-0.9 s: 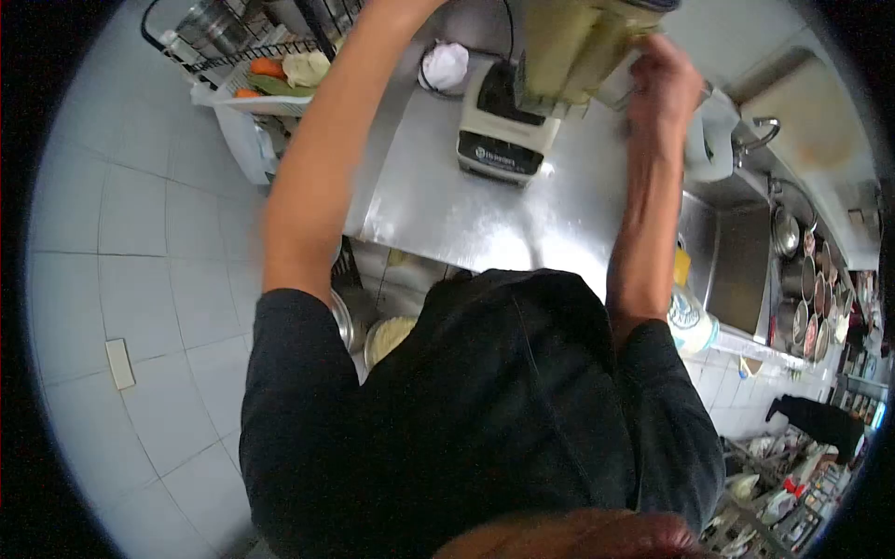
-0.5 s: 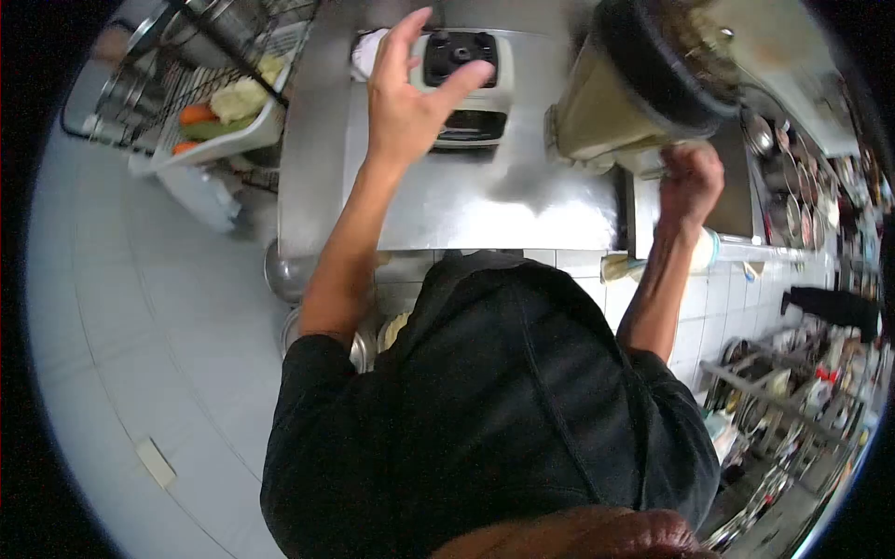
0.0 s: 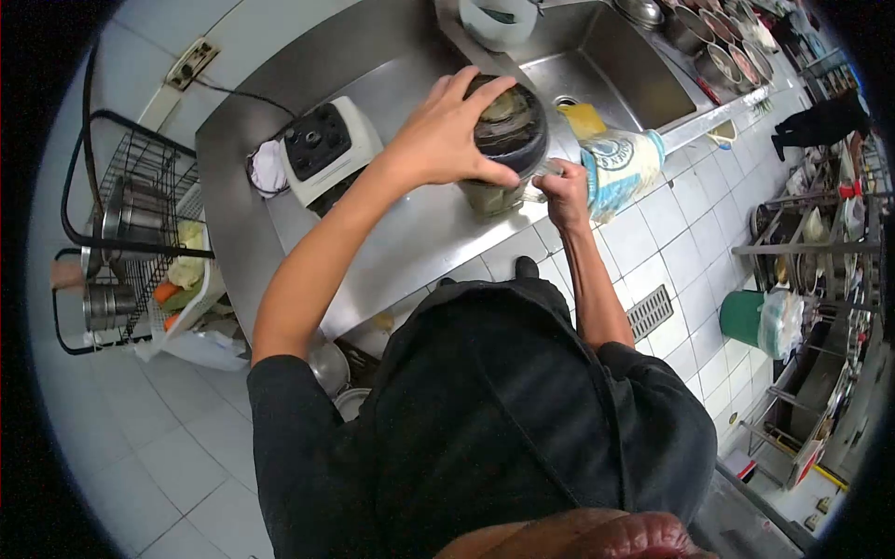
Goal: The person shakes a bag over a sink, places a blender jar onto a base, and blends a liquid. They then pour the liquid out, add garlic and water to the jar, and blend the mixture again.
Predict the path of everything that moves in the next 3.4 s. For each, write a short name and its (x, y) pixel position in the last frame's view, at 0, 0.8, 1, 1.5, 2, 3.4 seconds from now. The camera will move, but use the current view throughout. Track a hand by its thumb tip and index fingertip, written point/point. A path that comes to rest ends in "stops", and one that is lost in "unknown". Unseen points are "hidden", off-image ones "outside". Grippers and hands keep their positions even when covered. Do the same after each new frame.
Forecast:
clear blender jar: (501, 175) (504, 155) (503, 156) (507, 155) (678, 168) (728, 244)
black blender lid: (506, 123) (431, 149) (368, 245) (349, 243) (476, 233) hidden
white and blue printed bag: (620, 170) (620, 170) (620, 170) (620, 170) hidden (695, 186)
left hand: (510, 182)/(509, 81) (410, 163)/(328, 165) (353, 239)/(305, 263) (350, 246)/(304, 255) (590, 261)/(591, 246) (701, 182)/(689, 163)
right hand: (537, 182)/(533, 176) (559, 174)/(549, 177) (557, 162)/(546, 177) (550, 162)/(547, 175) (743, 187)/(717, 173) (743, 262)/(740, 274)

